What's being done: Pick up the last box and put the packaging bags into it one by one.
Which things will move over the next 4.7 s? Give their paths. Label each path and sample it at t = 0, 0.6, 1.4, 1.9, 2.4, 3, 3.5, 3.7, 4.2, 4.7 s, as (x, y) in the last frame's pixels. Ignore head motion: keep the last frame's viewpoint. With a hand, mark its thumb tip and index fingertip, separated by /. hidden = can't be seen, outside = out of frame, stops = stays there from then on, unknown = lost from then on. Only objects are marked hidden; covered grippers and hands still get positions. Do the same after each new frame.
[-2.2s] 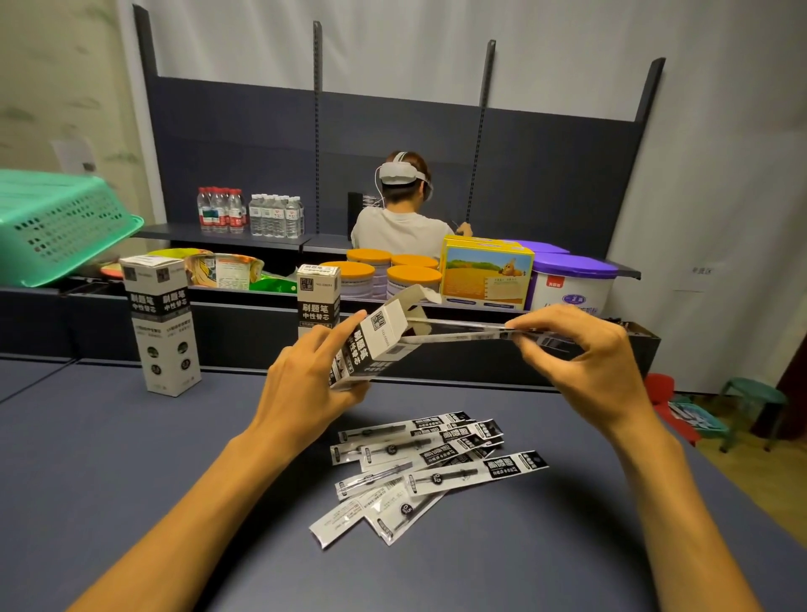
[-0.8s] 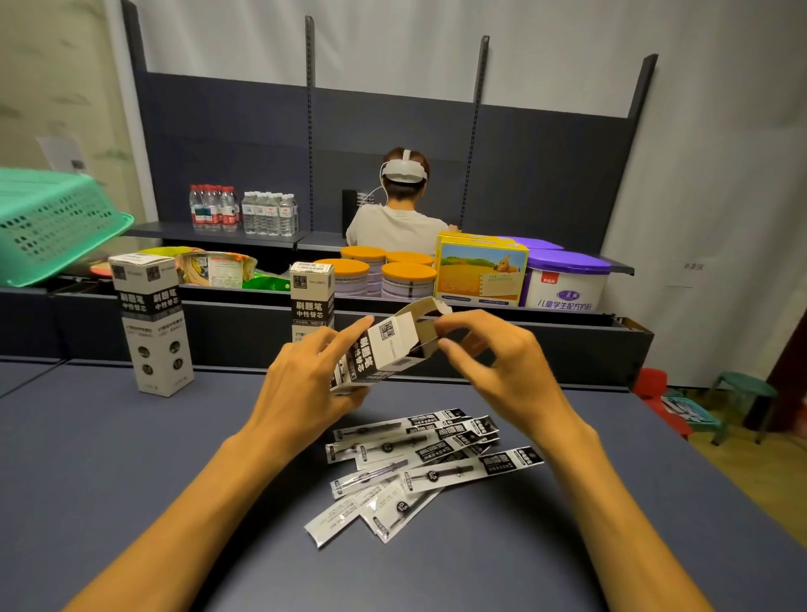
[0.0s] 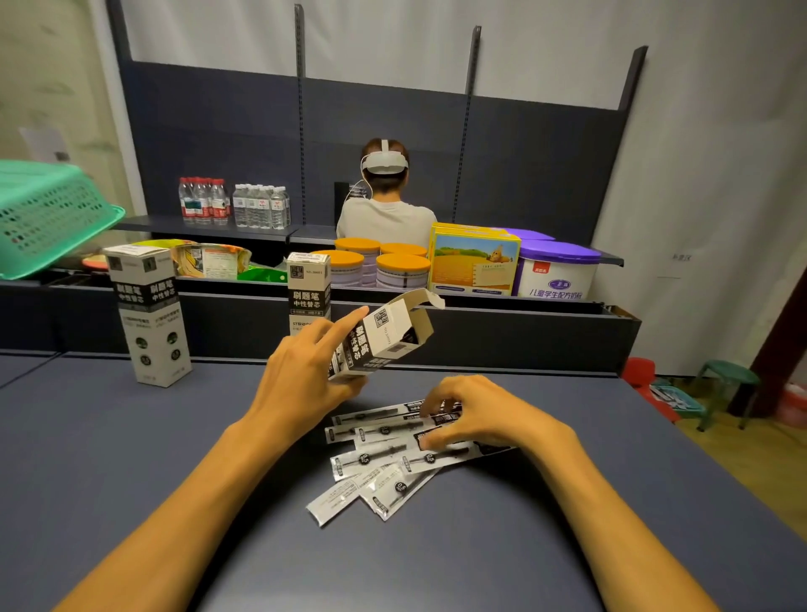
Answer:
pen refill packet: (410, 428) (409, 432) (449, 320) (440, 329) hidden hidden hidden hidden hidden hidden
pen refill packet: (382, 423) (382, 423) (382, 423) (382, 423) (382, 423) (382, 423) (393, 424) (395, 422) (397, 422) (405, 408)
right hand: (417, 439)/(419, 416) (429, 424)/(423, 413) (473, 320)/(470, 305) (451, 332)/(446, 316) (433, 343)/(426, 327) (451, 331)/(447, 313) (417, 425)/(414, 403) (421, 429)/(417, 412) (425, 431)/(419, 411) (437, 417)/(424, 405)

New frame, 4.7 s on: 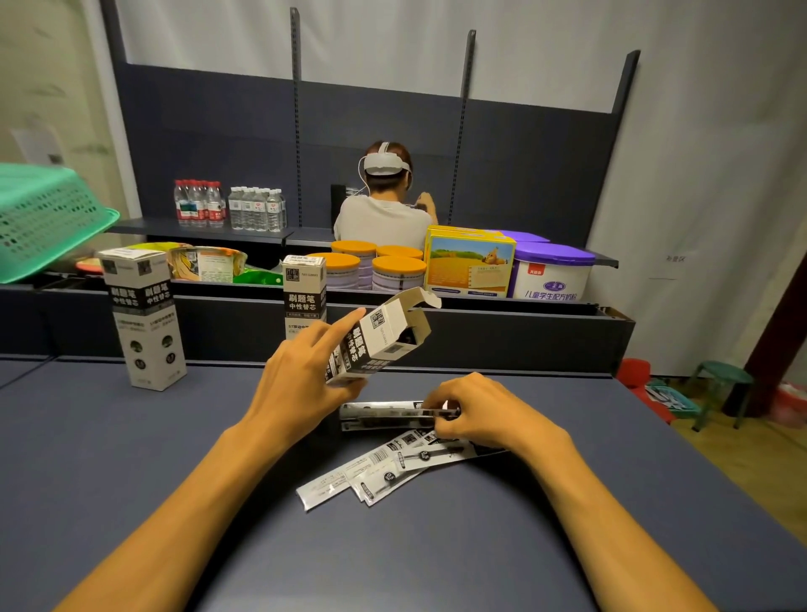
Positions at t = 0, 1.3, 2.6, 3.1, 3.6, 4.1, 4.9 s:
pen refill packet: (401, 410) (445, 346) (438, 332) hidden hidden hidden hidden
right hand: (434, 419)/(420, 407) (491, 353)/(481, 345) (444, 333)/(441, 321) (433, 343)/(428, 313) (446, 330)/(437, 306) (420, 409)/(419, 380) (418, 422)/(415, 403)

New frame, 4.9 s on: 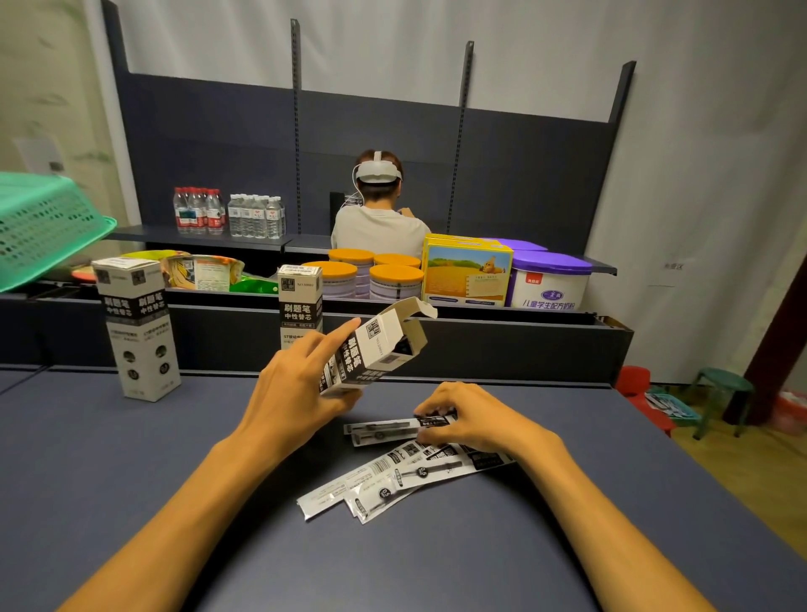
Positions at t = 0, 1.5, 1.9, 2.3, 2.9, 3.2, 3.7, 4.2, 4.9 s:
pair of pen refill packets: (401, 429) (480, 340) (454, 324) (428, 326) (436, 332) hidden hidden hidden hidden
right hand: (415, 433)/(412, 414) (512, 347)/(500, 334) (484, 329)/(473, 313) (439, 340)/(431, 311) (438, 337)/(437, 306) (419, 356)/(412, 332) (423, 352)/(418, 334) (435, 345)/(429, 332) (438, 471)/(428, 445)

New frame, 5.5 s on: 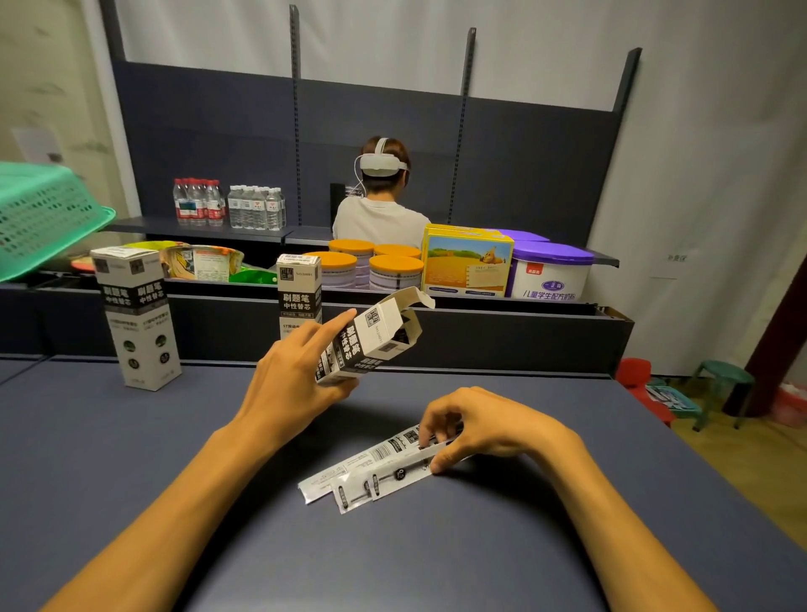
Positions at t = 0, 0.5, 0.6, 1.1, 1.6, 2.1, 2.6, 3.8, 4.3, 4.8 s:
pair of pen refill packets: (410, 469) (443, 382) (460, 356) (480, 315) (434, 328) (435, 329) (446, 328) (427, 336) hidden hidden
left hand: (354, 383)/(346, 308) (352, 382)/(346, 305) (352, 381)/(346, 304) (357, 383)/(352, 309) (358, 393)/(361, 314) (360, 393)/(362, 314) (360, 392)/(362, 313) (362, 396)/(364, 316) (362, 395)/(365, 315) (355, 384)/(350, 307)
right hand: (427, 466)/(421, 446) (466, 390)/(459, 377) (488, 368)/(483, 353) (500, 326)/(504, 304) (437, 340)/(438, 323) (436, 339)/(442, 319) (456, 337)/(452, 314) (424, 345)/(425, 331) (420, 349)/(415, 327) (407, 427)/(402, 401)

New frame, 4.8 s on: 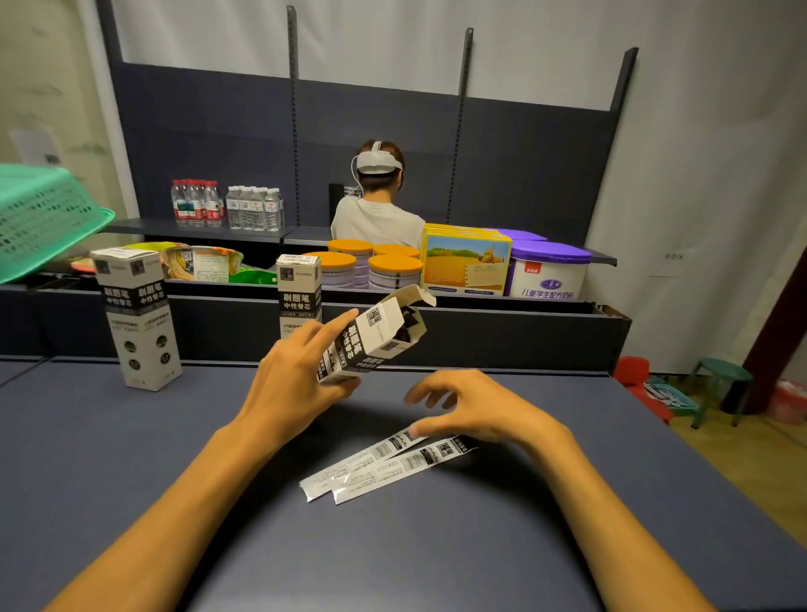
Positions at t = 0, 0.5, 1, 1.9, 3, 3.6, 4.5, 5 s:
white and black pen refill box: (371, 337) (369, 336) (369, 335) (370, 338) (381, 343) (381, 349) (367, 318) (413, 346)
pair of pen refill packets: (388, 464) (383, 464) (400, 425) (454, 323) (432, 333) hidden hidden hidden
left hand: (355, 383)/(350, 307) (354, 382)/(347, 306) (354, 380)/(349, 305) (354, 383)/(352, 308) (361, 389)/(361, 313) (363, 394)/(367, 316) (371, 368)/(352, 296) (435, 355)/(411, 308)
right hand: (407, 425)/(402, 400) (410, 459)/(409, 442) (431, 422)/(422, 415) (481, 327)/(481, 310) (440, 335)/(432, 320) (415, 353)/(403, 330) (456, 345)/(464, 312) (495, 352)/(507, 325)

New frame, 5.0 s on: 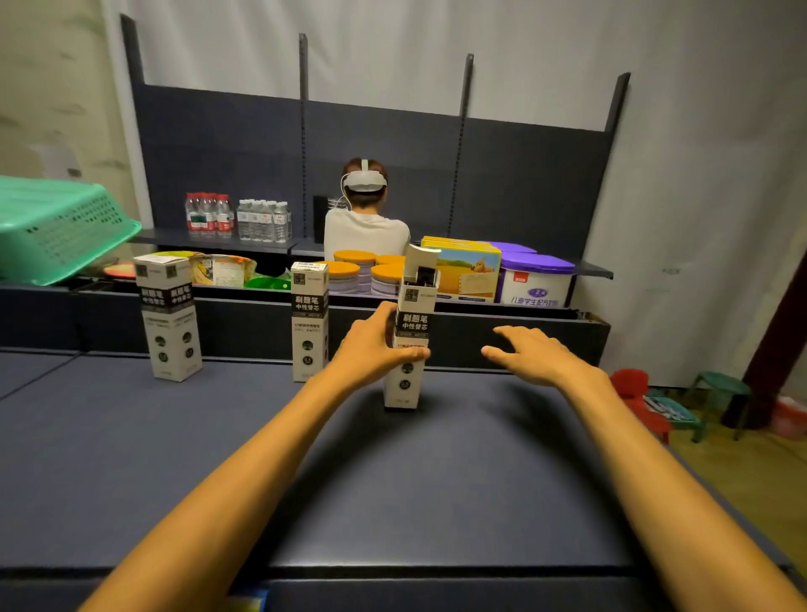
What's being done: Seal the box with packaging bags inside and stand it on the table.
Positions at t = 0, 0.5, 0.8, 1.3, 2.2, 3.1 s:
white and black pen refill box: (410, 342) (452, 337) stops
left hand: (428, 349)/(408, 309) (469, 345)/(447, 310) (454, 338)/(433, 299) (448, 269)/(453, 274) (449, 270)/(458, 273) (447, 271)/(454, 266)
right hand: (483, 349)/(495, 327) (493, 344)/(504, 325) (485, 325)/(494, 310) (471, 271)/(463, 273) stops

